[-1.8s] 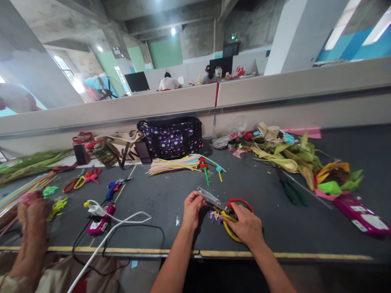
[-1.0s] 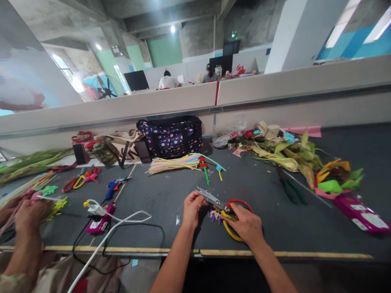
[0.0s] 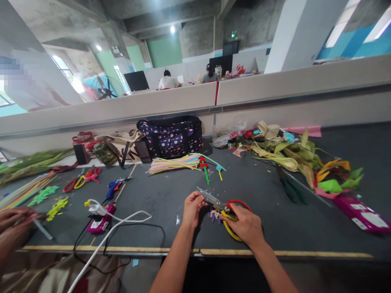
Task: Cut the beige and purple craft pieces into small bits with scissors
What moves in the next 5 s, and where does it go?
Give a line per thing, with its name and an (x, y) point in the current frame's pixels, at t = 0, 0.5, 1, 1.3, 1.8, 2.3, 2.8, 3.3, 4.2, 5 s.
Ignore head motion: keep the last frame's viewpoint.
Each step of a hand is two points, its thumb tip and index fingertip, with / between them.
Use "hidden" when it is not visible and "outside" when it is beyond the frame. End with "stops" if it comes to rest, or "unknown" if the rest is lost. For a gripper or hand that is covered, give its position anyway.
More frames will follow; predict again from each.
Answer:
red and yellow handled scissors: (224, 209) (224, 209) (230, 203) (233, 201) (233, 201) (233, 201) (234, 200) (236, 199) stops
pile of beige and purple craft pieces: (216, 214) (216, 214) (216, 214) (216, 214) (216, 214) (216, 214) (223, 214) (218, 213) hidden (210, 208)
left hand: (205, 196)/(202, 196) (205, 197)/(202, 196) (204, 195)/(202, 194) (203, 195)/(201, 190) (192, 196)/(195, 193) (202, 202)/(207, 202) (218, 209)/(220, 202) (219, 211)/(221, 212) (213, 208)/(216, 210) (208, 204)/(210, 205)
right hand: (222, 217)/(229, 204) (223, 216)/(229, 204) (227, 210)/(235, 199) (229, 207)/(238, 198) (229, 207)/(238, 199) (228, 207)/(238, 199) (229, 207)/(238, 199) (231, 205)/(240, 199) (234, 204)/(242, 198) (234, 204)/(241, 198)

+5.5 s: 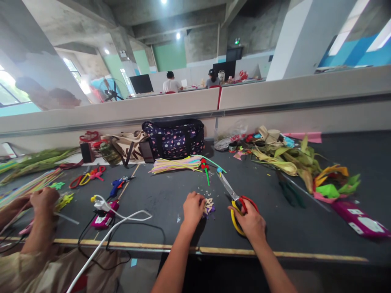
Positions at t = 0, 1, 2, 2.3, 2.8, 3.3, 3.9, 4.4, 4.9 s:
red and yellow handled scissors: (237, 201) (234, 202) (225, 209) (226, 209) (226, 209) (225, 210) (229, 207) stops
small beige craft piece: hidden (203, 197) (201, 192) stops
left hand: (203, 201)/(205, 201) (202, 196)/(205, 198) (205, 192)/(203, 193) stops
right hand: (232, 205)/(240, 201) (230, 210)/(238, 201) (225, 215)/(230, 203) (224, 215)/(231, 204) (224, 216)/(230, 204) (224, 216)/(229, 207) (225, 214)/(232, 203) stops

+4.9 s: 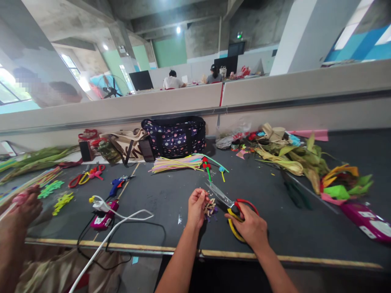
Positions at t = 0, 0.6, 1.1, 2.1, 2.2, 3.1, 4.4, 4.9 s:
red and yellow handled scissors: (233, 208) (231, 207) (230, 208) (235, 206) (238, 203) (229, 198) (229, 210) (229, 211)
small beige craft piece: (203, 191) (204, 190) (204, 190) (211, 194) (214, 196) (217, 202) (202, 195) (202, 195)
left hand: (205, 192)/(205, 193) (205, 193)/(204, 191) (204, 193)/(201, 190) (212, 196)/(206, 192) (215, 198)/(209, 194) (219, 205)/(220, 201) (206, 196)/(207, 200) (206, 196)/(207, 199)
right hand: (229, 213)/(236, 203) (227, 216)/(235, 205) (227, 217)/(235, 205) (231, 214)/(236, 204) (233, 210)/(238, 203) (223, 200)/(227, 195) (227, 220)/(232, 206) (228, 220)/(233, 207)

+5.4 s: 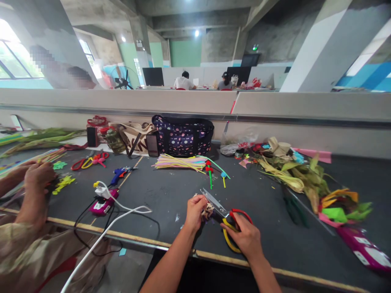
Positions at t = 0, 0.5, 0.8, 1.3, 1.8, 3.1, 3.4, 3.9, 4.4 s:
small beige craft piece: (203, 197) (204, 197) (204, 197) (204, 197) (206, 196) (196, 195) hidden hidden hidden
left hand: (208, 199)/(208, 202) (208, 199)/(208, 202) (208, 199)/(208, 202) (208, 200)/(208, 204) (207, 197)/(208, 198) (191, 194)/(195, 193) (199, 199)/(202, 200) (212, 203)/(213, 203) (208, 199)/(210, 203)

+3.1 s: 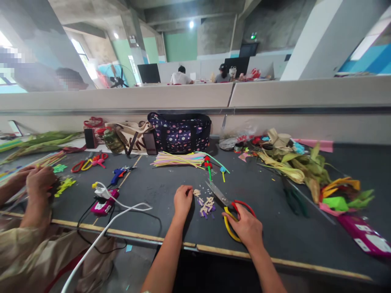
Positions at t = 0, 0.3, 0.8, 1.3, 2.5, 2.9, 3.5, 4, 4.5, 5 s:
red and yellow handled scissors: (229, 206) (228, 205) (228, 205) (228, 206) (221, 209) stops
small beige craft piece: hidden hidden hidden (207, 194) (200, 191) stops
left hand: (191, 191)/(194, 189) (198, 195)/(201, 195) (210, 198)/(212, 198) (207, 195)/(209, 198) (202, 191)/(201, 197) stops
right hand: (226, 213)/(234, 204) (226, 212)/(234, 203) (226, 212)/(234, 204) (226, 213)/(234, 203) (218, 218)/(225, 206) stops

